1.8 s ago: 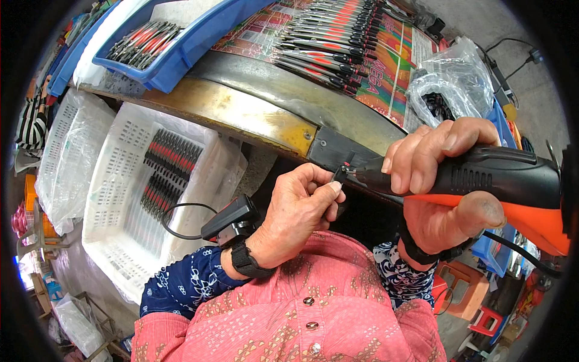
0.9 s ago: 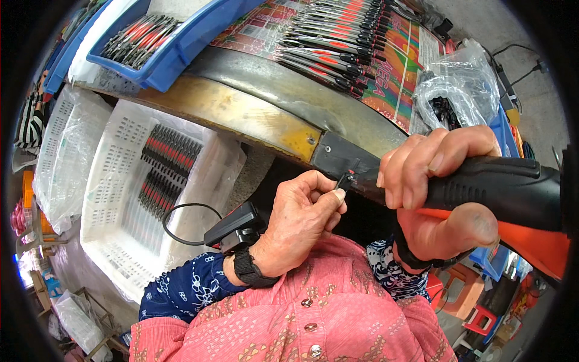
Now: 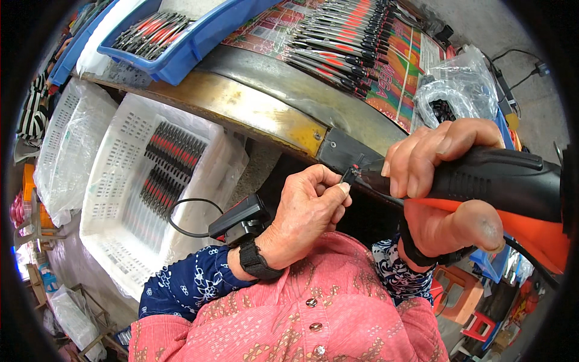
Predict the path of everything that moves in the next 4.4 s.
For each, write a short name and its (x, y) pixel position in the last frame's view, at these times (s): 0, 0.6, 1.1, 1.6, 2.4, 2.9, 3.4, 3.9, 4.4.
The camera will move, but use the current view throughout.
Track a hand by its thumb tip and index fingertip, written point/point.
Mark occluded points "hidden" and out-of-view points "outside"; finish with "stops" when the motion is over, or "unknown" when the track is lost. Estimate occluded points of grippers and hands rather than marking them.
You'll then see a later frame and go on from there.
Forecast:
black and orange electric screwdriver: (484, 185) (479, 163) (473, 142) (473, 145) (508, 197) (513, 190) (509, 184) (509, 190) (511, 206)
grey and red drawing compass: (342, 184) (342, 183) (342, 181) (342, 183) (252, 86) (243, 59) stops
grey and red drawing compass: hidden hidden hidden hidden hidden hidden hidden (330, 74) (344, 71)
left hand: (348, 185)/(347, 187) (347, 184)/(344, 189) (347, 184)/(344, 190) (347, 184)/(344, 190) (267, 86)/(263, 79) (247, 61)/(248, 51) (346, 75)/(357, 64) (342, 69)/(356, 63) (350, 75)/(359, 58)
right hand: (501, 241)/(434, 127) (473, 208)/(420, 120) (457, 168)/(415, 114) (471, 164)/(418, 106) (497, 219)/(477, 154) (508, 205)/(471, 153) (504, 197)/(470, 151) (504, 200)/(470, 157) (512, 225)/(478, 161)

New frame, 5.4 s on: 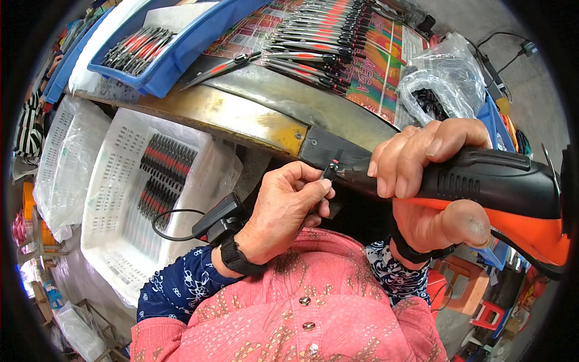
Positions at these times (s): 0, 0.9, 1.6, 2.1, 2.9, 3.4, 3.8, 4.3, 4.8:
black and orange electric screwdriver: (479, 186) (466, 176) (458, 167) (459, 171) (455, 163) (448, 156) (437, 133) (438, 138) (477, 181)
right hand: (486, 266)/(439, 148) (483, 260)/(422, 132) (483, 254)/(416, 126) (483, 256)/(416, 126) (488, 244)/(415, 121) (483, 230)/(404, 115) (443, 170)/(382, 101) (434, 160)/(386, 99) (470, 221)/(416, 122)

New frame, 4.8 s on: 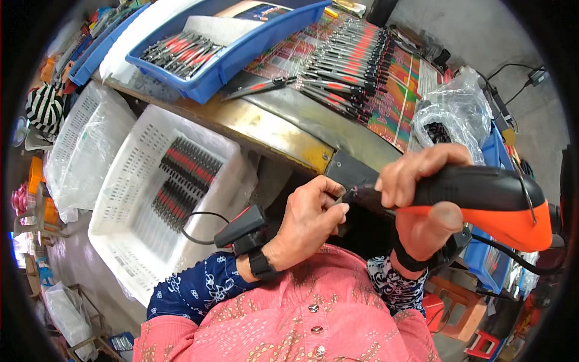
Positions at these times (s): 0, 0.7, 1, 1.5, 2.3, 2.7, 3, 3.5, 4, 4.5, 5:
black and orange electric screwdriver: (466, 196) (490, 201) (488, 194) (488, 193) (488, 192) (486, 202) (481, 213) (473, 204) (465, 196) (460, 189) (456, 186)
grey and red drawing compass: (335, 203) (266, 89) (262, 93) stops
grey and red drawing compass: hidden hidden hidden (334, 95) (337, 96) (343, 147) (340, 194) (341, 199) stops
left hand: (347, 205)/(342, 194) (269, 95)/(269, 84) (311, 95)/(317, 85) (339, 101)/(339, 100) (340, 101)/(342, 92) (351, 155)/(354, 141) (344, 195)/(343, 189) (347, 197)/(344, 196) (348, 199)/(347, 201) stops
right hand: (458, 220)/(425, 154) (478, 217)/(461, 169) (487, 207)/(456, 167) (484, 206)/(455, 169) (488, 205)/(458, 169) (497, 223)/(463, 171) (494, 242)/(458, 176) (475, 235)/(441, 168) (470, 224)/(434, 162) (468, 217)/(431, 156) (461, 214)/(423, 153)

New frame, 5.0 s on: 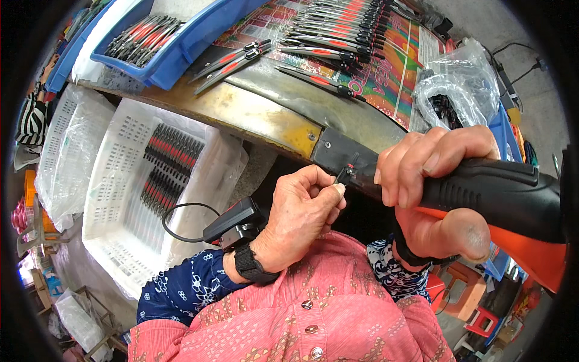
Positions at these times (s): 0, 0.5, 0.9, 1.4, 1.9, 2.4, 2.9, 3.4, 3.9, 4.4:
black and orange electric screwdriver: (484, 198) (482, 191) (485, 205) (475, 186) (469, 166) (473, 178) (507, 218) (511, 212) (510, 201) (512, 215)
grey and red drawing compass: (336, 185) (336, 185) (336, 185) (336, 185) (335, 184) (334, 184) (295, 161) (236, 64) (238, 69) (238, 69)
grey and red drawing compass: (320, 81) (320, 81) (320, 81) (320, 81) (320, 81) (320, 81) (320, 81) (320, 81) (321, 85) (347, 94)
left hand: (343, 185)/(340, 191) (343, 185)/(339, 190) (343, 185)/(340, 189) (342, 185)/(340, 190) (341, 185)/(337, 191) (342, 183)/(338, 190) (307, 158)/(301, 140) (245, 65)/(247, 57) (325, 93)/(334, 82) (349, 106)/(353, 88)
right hand: (489, 252)/(438, 141) (489, 256)/(436, 139) (497, 265)/(447, 142) (492, 259)/(434, 132) (479, 229)/(412, 115) (444, 230)/(411, 119) (513, 281)/(481, 164) (511, 252)/(474, 162) (496, 225)/(482, 153) (518, 256)/(481, 166)

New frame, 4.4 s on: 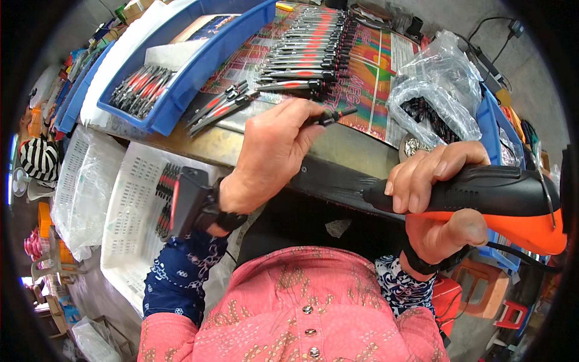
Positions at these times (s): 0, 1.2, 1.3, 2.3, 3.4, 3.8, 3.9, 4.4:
black and orange electric screwdriver: (479, 199) (440, 204) (440, 204) (432, 208) (420, 200) (424, 201) (419, 199) (403, 192)
grey and red drawing compass: (312, 120) (318, 207) stops
left hand: (318, 131)/(317, 113) (327, 206)/(327, 206) stops
right hand: (490, 242)/(440, 157) (445, 268)/(404, 161) (445, 267)/(403, 160) (444, 270)/(401, 163) (427, 269)/(385, 158) (436, 272)/(391, 159) (436, 274)/(389, 156) (413, 261)/(372, 151)

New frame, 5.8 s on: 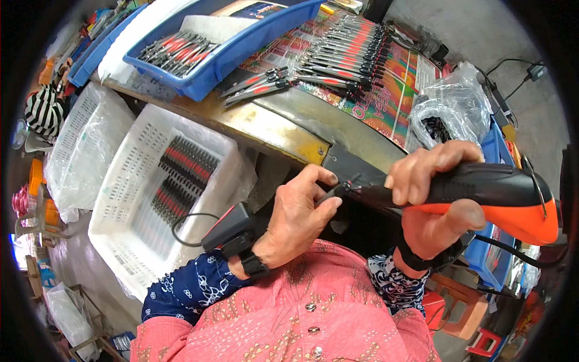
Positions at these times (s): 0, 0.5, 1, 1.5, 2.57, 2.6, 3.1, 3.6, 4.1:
black and orange electric screwdriver: (472, 195) (493, 200) (495, 187) (490, 188) (483, 202) (482, 203) (471, 198) (464, 191) (456, 193)
grey and red drawing compass: (324, 198) (279, 93) stops
grey and red drawing compass: hidden hidden hidden (338, 81) (329, 188) (330, 190) (338, 198) stops
left hand: (338, 198)/(333, 184) (280, 100)/(282, 88) (330, 84)/(334, 73) (358, 85)/(365, 75) (341, 184)/(339, 176) (341, 187)/(340, 179) (346, 193)/(343, 193) (348, 195)/(345, 196) (348, 197)/(346, 199)
right hand: (475, 224)/(439, 148) (492, 219)/(457, 166) (490, 199)/(458, 163) (485, 198)/(454, 165) (492, 238)/(453, 168) (491, 239)/(453, 167) (473, 230)/(436, 161) (474, 231)/(433, 158) (468, 236)/(429, 161)

